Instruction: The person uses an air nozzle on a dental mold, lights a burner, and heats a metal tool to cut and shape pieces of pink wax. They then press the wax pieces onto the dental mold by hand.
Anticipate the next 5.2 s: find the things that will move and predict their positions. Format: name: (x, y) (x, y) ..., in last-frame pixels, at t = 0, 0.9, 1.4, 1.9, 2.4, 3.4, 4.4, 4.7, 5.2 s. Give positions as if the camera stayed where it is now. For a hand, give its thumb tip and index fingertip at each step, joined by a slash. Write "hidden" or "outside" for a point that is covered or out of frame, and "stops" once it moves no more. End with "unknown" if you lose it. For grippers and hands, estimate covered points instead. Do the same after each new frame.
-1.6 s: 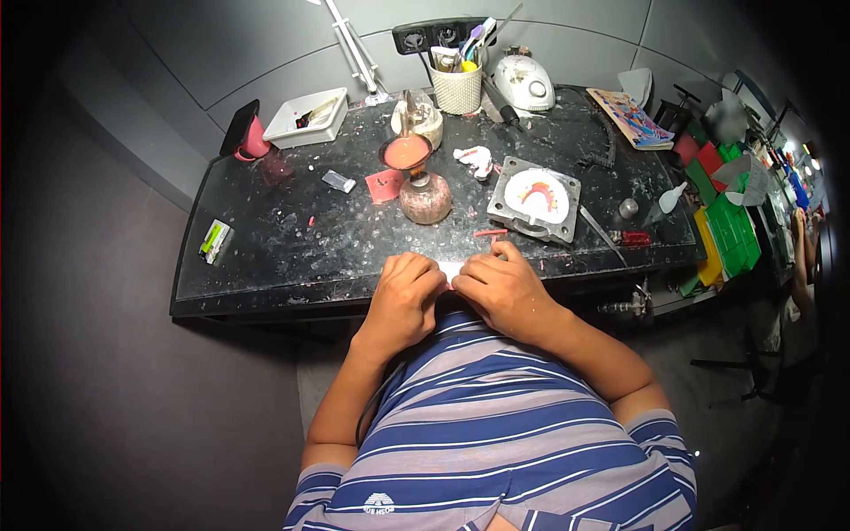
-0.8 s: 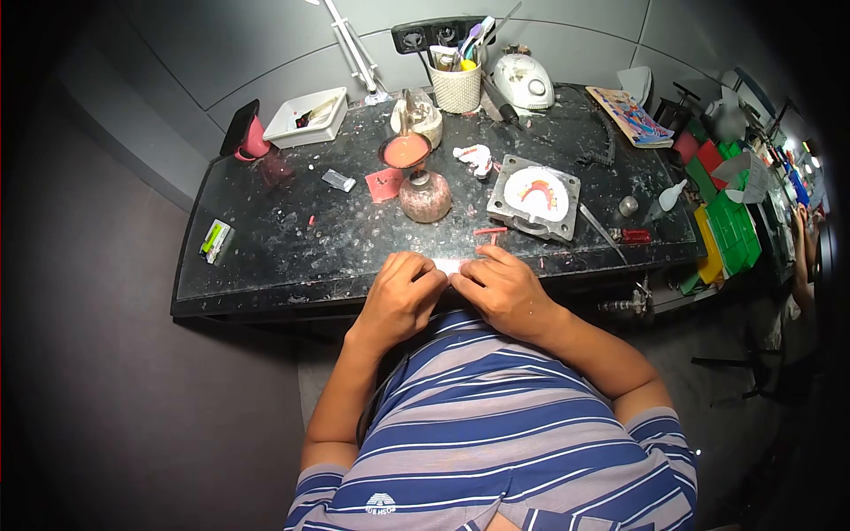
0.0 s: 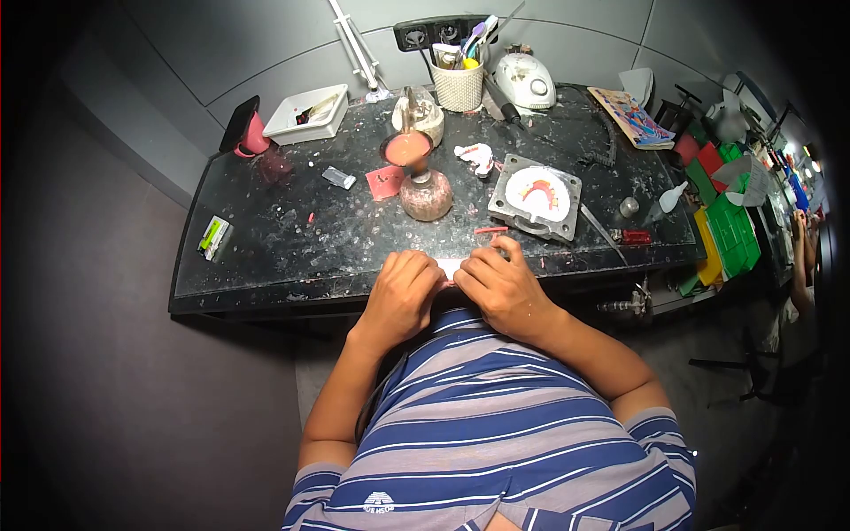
right hand: (468, 289)/(462, 277) (471, 283)/(470, 275) (460, 284)/(466, 277) (453, 284)/(458, 277) (461, 283)/(451, 275) (460, 285)/(448, 272) (459, 274)/(450, 261) stops

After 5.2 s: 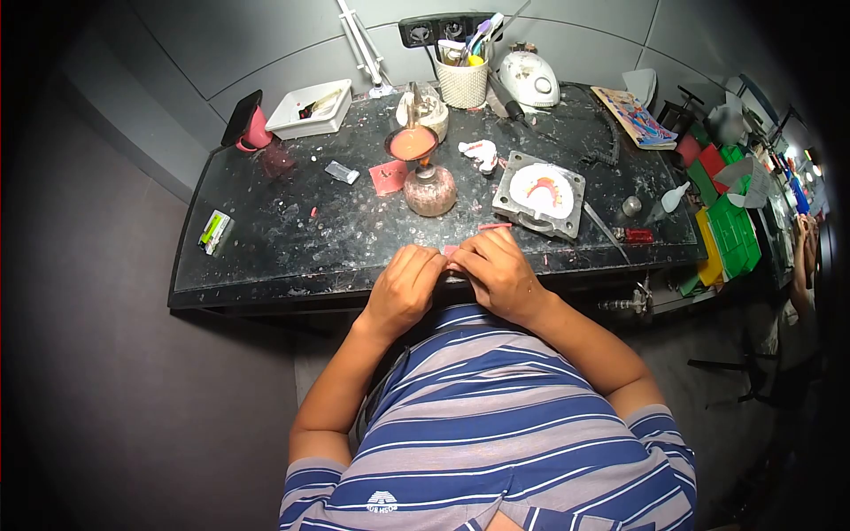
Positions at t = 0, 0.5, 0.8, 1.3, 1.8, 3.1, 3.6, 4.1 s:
right hand: (464, 270)/(454, 256) (465, 271)/(457, 259) (467, 272)/(452, 258) (461, 270)/(451, 257) (465, 273)/(465, 266) (464, 270)/(473, 265) (464, 265)/(473, 264) (488, 260)/(496, 262)

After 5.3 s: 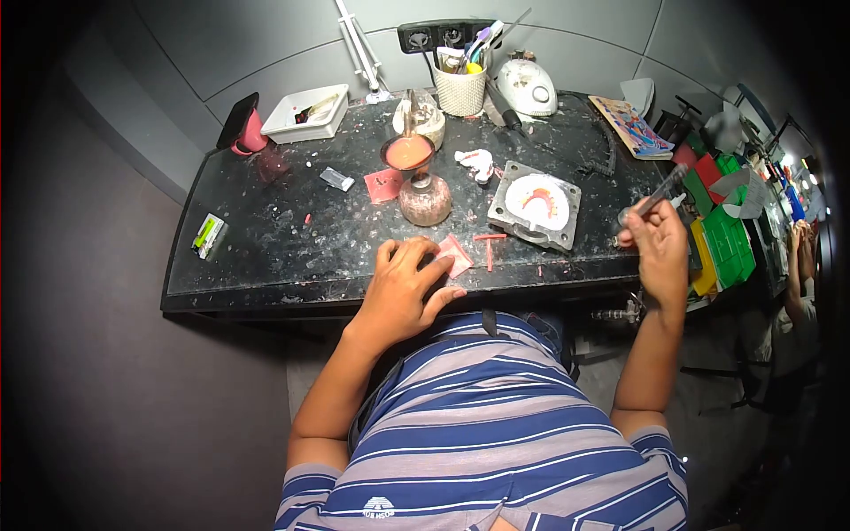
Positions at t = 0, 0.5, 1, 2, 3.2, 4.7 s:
metal wax knife: (655, 198) (493, 279) (483, 275) (488, 279) (520, 280) (520, 261)
left hand: (458, 294)/(453, 262) (466, 296)/(457, 260) (454, 280)/(454, 261) stops
right hand: (624, 219)/(626, 214) (470, 265)/(462, 248) (463, 263)/(456, 248) (472, 271)/(465, 253) (497, 272)/(495, 263) (519, 260)/(523, 249)

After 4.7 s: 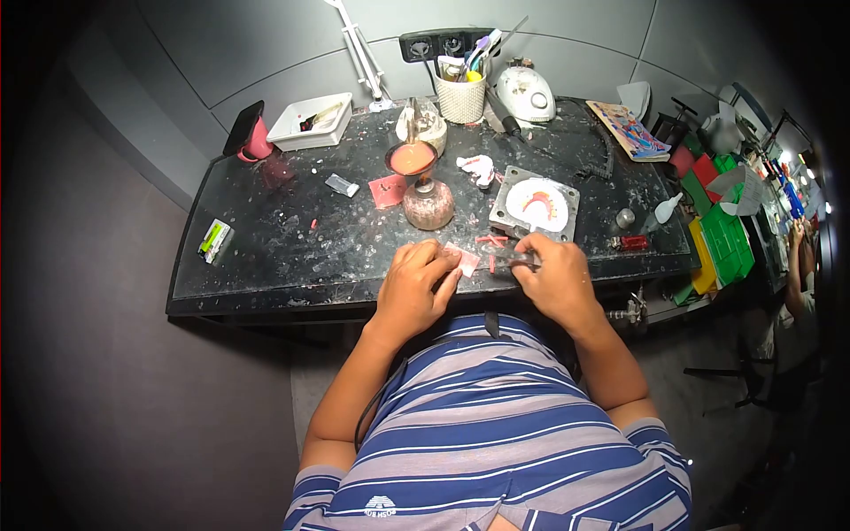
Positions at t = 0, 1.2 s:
pink wax sheet: (461, 259) (373, 244)
metal wax knife: (521, 262) (611, 211)
left hand: (457, 276)/(456, 261) (377, 251)/(369, 248)
right hand: (520, 261)/(524, 250) (598, 215)/(608, 216)

